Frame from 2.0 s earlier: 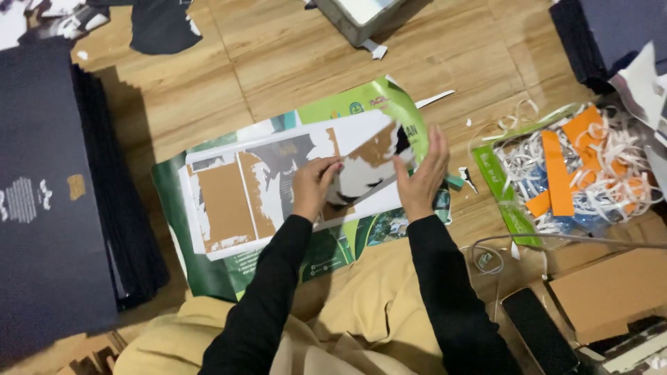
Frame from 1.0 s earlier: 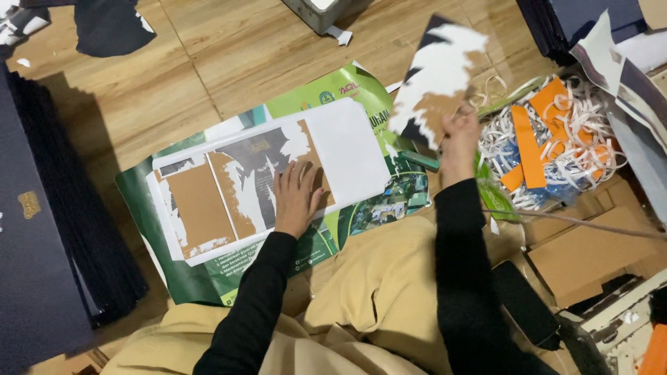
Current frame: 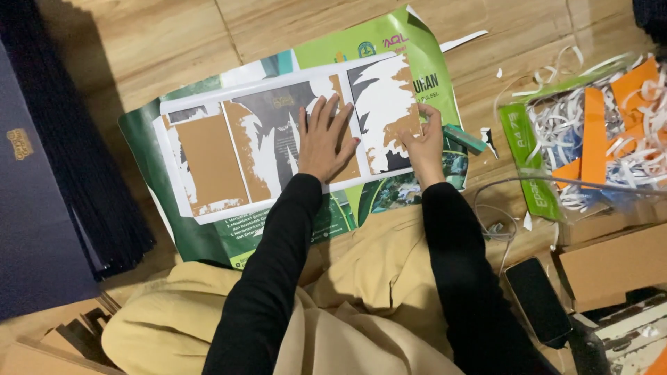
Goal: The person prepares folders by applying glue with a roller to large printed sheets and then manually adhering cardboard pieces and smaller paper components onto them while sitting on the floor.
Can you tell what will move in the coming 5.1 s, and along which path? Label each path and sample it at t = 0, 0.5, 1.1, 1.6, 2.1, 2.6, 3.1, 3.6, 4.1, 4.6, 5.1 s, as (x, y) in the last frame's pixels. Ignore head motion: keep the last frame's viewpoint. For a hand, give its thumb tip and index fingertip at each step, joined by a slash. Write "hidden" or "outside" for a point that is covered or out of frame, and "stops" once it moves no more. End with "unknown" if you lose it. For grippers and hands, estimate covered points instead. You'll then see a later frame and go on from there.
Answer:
cardboard piece with torn white and black paper: (385, 114) (410, 87) (399, 103) (381, 115) stops
left hand: (358, 137)/(351, 105) (376, 108)/(377, 90) (354, 122)/(348, 94) (360, 140)/(349, 102) (360, 139)/(348, 100) (362, 140)/(349, 102) (363, 140)/(349, 103) (364, 139)/(350, 103) (365, 141)/(351, 104) (367, 146)/(340, 97) (340, 118)/(333, 81)
right hand: (401, 132)/(419, 106) (415, 110)/(462, 77) (422, 113)/(434, 90) (402, 123)/(413, 104) (400, 123)/(408, 99) (400, 124)/(407, 100) (400, 124)/(407, 100) (400, 125)/(407, 101) (400, 125)/(408, 99) (400, 126)/(415, 94) (380, 133)/(370, 107)

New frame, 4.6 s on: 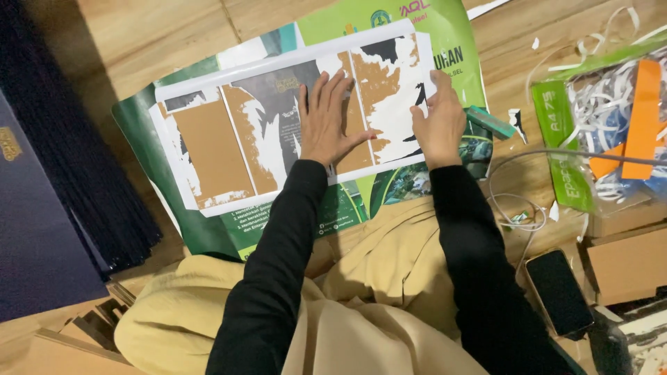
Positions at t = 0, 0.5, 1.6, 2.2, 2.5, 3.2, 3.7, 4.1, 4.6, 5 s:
teal utility knife: (490, 123) (490, 123) (490, 123) (490, 123) (490, 123) (490, 123) (476, 111) (468, 133) (407, 155) (409, 153)
left hand: (380, 135)/(349, 80) (349, 100)/(341, 58) (281, 185)/(282, 179) (365, 166)/(365, 157) (366, 154)/(366, 148) (368, 160)/(363, 150) (375, 171)/(368, 152) (375, 154)/(366, 150) (376, 159)/(366, 154) (381, 169)/(367, 157)
right hand: (416, 109)/(434, 73) (394, 119)/(383, 89) (419, 156)/(425, 141) (434, 163)/(436, 152) (431, 160)/(433, 147) (424, 154)/(426, 148) (479, 124)/(485, 106) (459, 142)/(474, 133) (402, 163)/(414, 154) (403, 161)/(416, 152)

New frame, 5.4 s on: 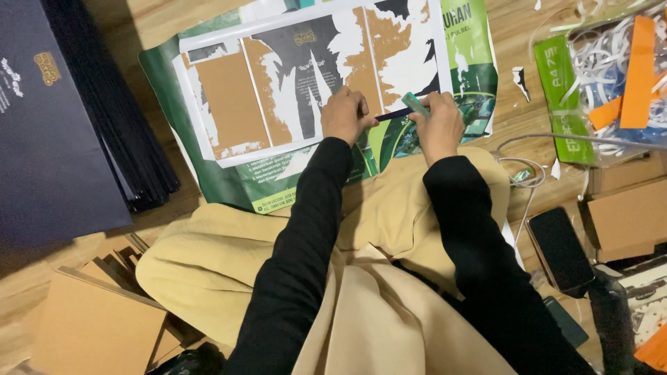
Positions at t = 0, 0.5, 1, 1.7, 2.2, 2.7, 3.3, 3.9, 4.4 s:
teal utility knife: (417, 106) (389, 122) (388, 122) (424, 101) (343, 132) (338, 130) (383, 110) (305, 149) (297, 149)
left hand: (375, 123)/(364, 115) (372, 118)/(365, 115) (368, 118)/(364, 115) (331, 133)/(326, 129) (326, 132)/(320, 131) (326, 131)/(319, 131) (325, 135)/(317, 133) (276, 146)/(267, 145) (276, 145)/(269, 144)
right hand: (411, 116)/(424, 106) (384, 134)/(396, 124) (385, 133)/(396, 124) (415, 109)/(431, 107) (344, 141)/(352, 133) (337, 140)/(346, 129) (382, 120)/(393, 110) (308, 155)/(314, 148) (301, 155)/(308, 150)

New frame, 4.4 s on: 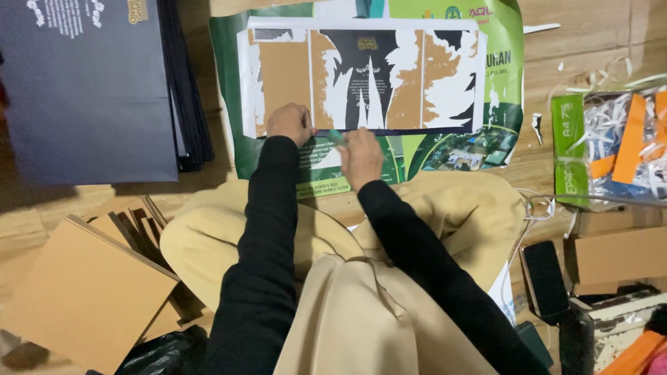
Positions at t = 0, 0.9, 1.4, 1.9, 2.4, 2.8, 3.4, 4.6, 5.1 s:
teal utility knife: (338, 139) (405, 135) (462, 117) (463, 120) (375, 131) (405, 131) (331, 131) (320, 133) (340, 127)
left hand: (315, 131)/(308, 129) (385, 124)/(374, 121) (408, 135)/(387, 113) (399, 129)/(389, 113) (362, 131)/(353, 124) (360, 129)/(354, 121) (318, 126)/(313, 124) (291, 124)/(286, 114) (292, 118)/(289, 111)
right hand: (337, 146)/(345, 142) (398, 141)/(411, 135) (452, 123)/(469, 123) (455, 128)/(470, 127) (369, 141)/(382, 137) (397, 141)/(409, 139) (325, 139)/(336, 133) (321, 141)/(329, 134) (289, 147)/(278, 137)

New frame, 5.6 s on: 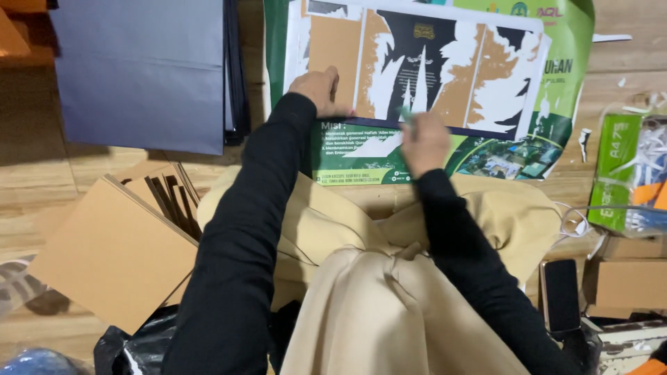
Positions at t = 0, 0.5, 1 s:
teal utility knife: (406, 117) (414, 123) (429, 130)
left hand: (355, 116)/(332, 91) (343, 119)/(331, 87) (412, 121)/(399, 76)
right hand: (406, 123)/(409, 122) (410, 135)/(422, 123) (421, 142)/(438, 134)

